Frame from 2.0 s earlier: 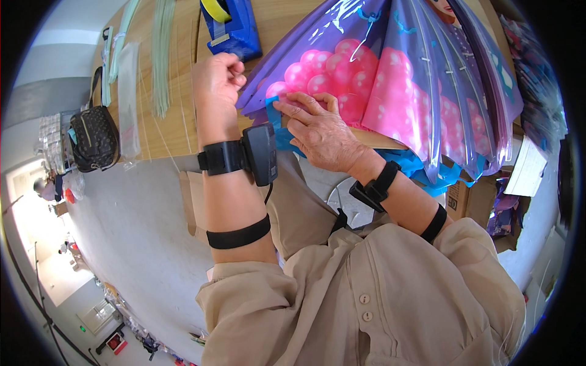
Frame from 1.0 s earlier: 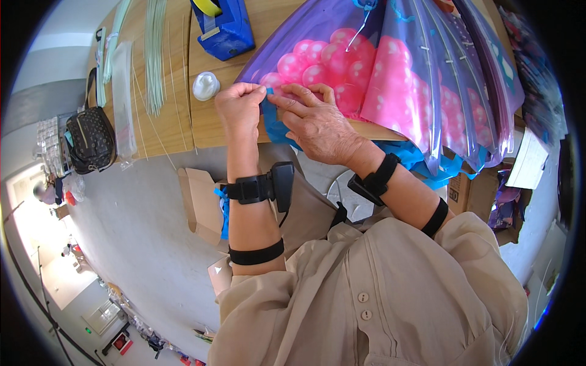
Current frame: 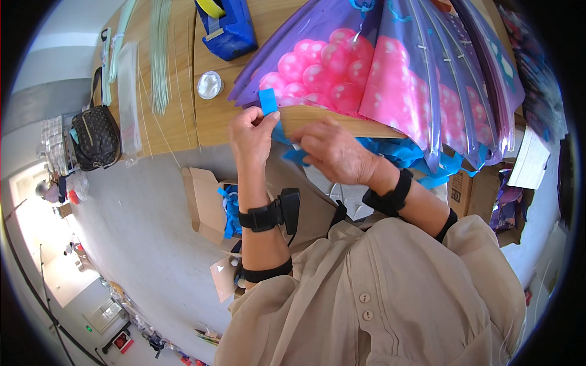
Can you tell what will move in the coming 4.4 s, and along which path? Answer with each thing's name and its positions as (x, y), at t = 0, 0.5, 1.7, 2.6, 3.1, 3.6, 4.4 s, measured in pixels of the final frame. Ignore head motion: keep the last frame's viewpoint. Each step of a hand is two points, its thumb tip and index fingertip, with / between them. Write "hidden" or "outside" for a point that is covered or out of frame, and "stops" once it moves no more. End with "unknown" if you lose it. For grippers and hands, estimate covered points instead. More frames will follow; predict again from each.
bunch of blue ribbons: (295, 156) (283, 178) (290, 127) (288, 133) stops
blue ribbon strip: (268, 102) (417, 195) hidden hidden hidden hidden hidden
left hand: (277, 110)/(269, 121) (408, 233)/(417, 230) (264, 92)/(265, 102) (258, 87)/(252, 102) (261, 87)/(254, 101) (251, 85)/(247, 94) (206, 31)/(203, 38)
right hand: (312, 160)/(304, 149) (293, 187)/(295, 175) (294, 119)/(295, 111) (290, 127)/(285, 114) (288, 130)/(287, 117) stops

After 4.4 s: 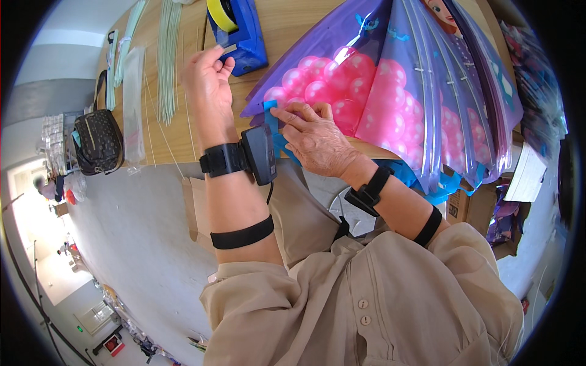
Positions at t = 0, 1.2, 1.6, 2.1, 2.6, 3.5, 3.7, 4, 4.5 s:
bunch of blue ribbons: (291, 154) (292, 152) (292, 152) (292, 152) (293, 156) (286, 206) (290, 183) (303, 134) (305, 131)
blue ribbon strip: (271, 113) (272, 115) (272, 115) (274, 114) (269, 111) (397, 175) (431, 198) hidden hidden
left hand: (216, 44)/(213, 51) (270, 98)/(267, 99) (270, 94)/(267, 96) (266, 90)/(256, 100) (270, 121)/(265, 130) (397, 186)/(398, 182) (410, 253)/(412, 247) (278, 140)/(278, 137) (290, 137)/(287, 140)
right hand: (291, 147)/(293, 136) (290, 145)/(293, 135) (291, 145)/(292, 134) (294, 147)/(292, 134) (305, 164)/(300, 150) (295, 209)/(298, 200) (294, 196)/(301, 183) (305, 141)/(307, 147) (303, 134)/(308, 141)

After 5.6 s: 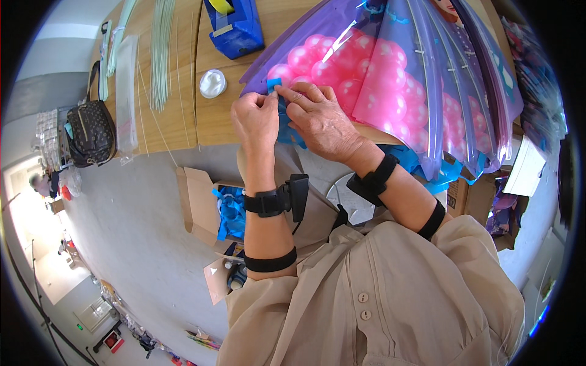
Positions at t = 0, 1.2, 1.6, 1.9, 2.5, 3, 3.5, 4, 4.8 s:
bunch of blue ribbons: (295, 135) (294, 140) (294, 139) (294, 139) (294, 140) (293, 137) (292, 137) (293, 137) (296, 165)
left hand: (273, 90)/(268, 104) (204, 41)/(201, 44) (214, 19)/(211, 25) (216, 35)/(211, 43) (246, 48)/(240, 55) (272, 77)/(268, 77) (273, 79)/(270, 79) (266, 68)/(255, 82) (262, 101)/(258, 104)
right hand: (296, 126)/(294, 113) (295, 129)/(292, 113) (293, 128)/(293, 113) (294, 128)/(292, 111) (294, 127)/(292, 113) (292, 127)/(292, 113) (293, 128)/(292, 112) (295, 128)/(295, 113) (308, 173)/(306, 161)

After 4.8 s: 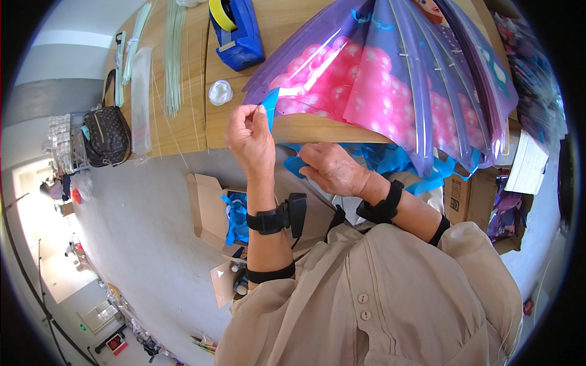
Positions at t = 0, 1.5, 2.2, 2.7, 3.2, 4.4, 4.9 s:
stack of purple princess kites: (374, 70) (380, 71) (390, 69) stops
bunch of blue ribbons: (295, 166) (319, 254) (365, 286) (356, 202) (345, 113) (309, 131) (292, 127)
blue ribbon strip: hidden hidden hidden hidden hidden (288, 129) (269, 103)
left hand: (263, 108)/(259, 111) (383, 128)/(361, 84) (426, 141)/(413, 95) (387, 100)/(389, 90) (310, 131)/(319, 129) (286, 135)/(283, 136) (262, 101)/(260, 104)
right hand: (306, 173)/(304, 161) (331, 265)/(320, 257) (369, 302)/(362, 291) (363, 220)/(372, 208) (347, 126)/(353, 132) (309, 131)/(313, 140) (302, 128)/(297, 115)

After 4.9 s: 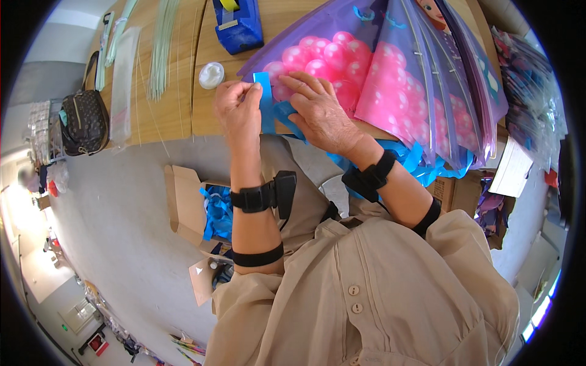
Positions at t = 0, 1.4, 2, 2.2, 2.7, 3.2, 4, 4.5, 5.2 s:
bunch of blue ribbons: (287, 115) (286, 131) (284, 132) (284, 132) (287, 136) (285, 134) (284, 134) (285, 135) (282, 132)
left hand: (257, 86)/(254, 89) (264, 83)/(254, 98) (263, 81)/(252, 97) (268, 84)/(254, 98) (224, 60)/(221, 66) (224, 17)/(218, 23) (226, 40)/(222, 47) (264, 73)/(260, 74) (270, 76)/(266, 76)
right hand: (297, 118)/(294, 103) (288, 125)/(288, 112) stops

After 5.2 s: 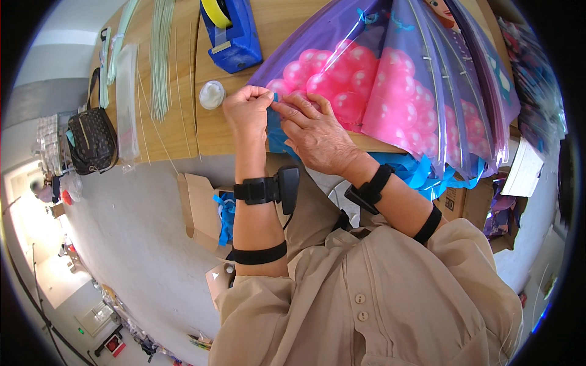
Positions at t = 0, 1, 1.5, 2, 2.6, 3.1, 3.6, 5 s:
stack of purple princess kites: (388, 73) (388, 73) (388, 73) (382, 72) (399, 80) (391, 71) stops
bunch of blue ribbons: (287, 148) (285, 176) (284, 182) (282, 195) (279, 212) (305, 148) (308, 133) (310, 124)
blue ribbon strip: (274, 108) (268, 107) (266, 106) (268, 110) (442, 175) hidden hidden hidden
left hand: (272, 90)/(268, 90) (265, 112)/(255, 116) (262, 111)/(257, 112) (263, 115)/(263, 125) (431, 225)/(432, 222) (255, 147)/(245, 137) (224, 105)/(217, 96) (272, 121)/(274, 128)
right hand: (292, 141)/(290, 127) (303, 179)/(294, 168) (302, 184)/(294, 174) (301, 195)/(299, 190) (289, 202)/(286, 199) (305, 157)/(302, 158) (311, 137)/(315, 144) (309, 126)/(311, 132)

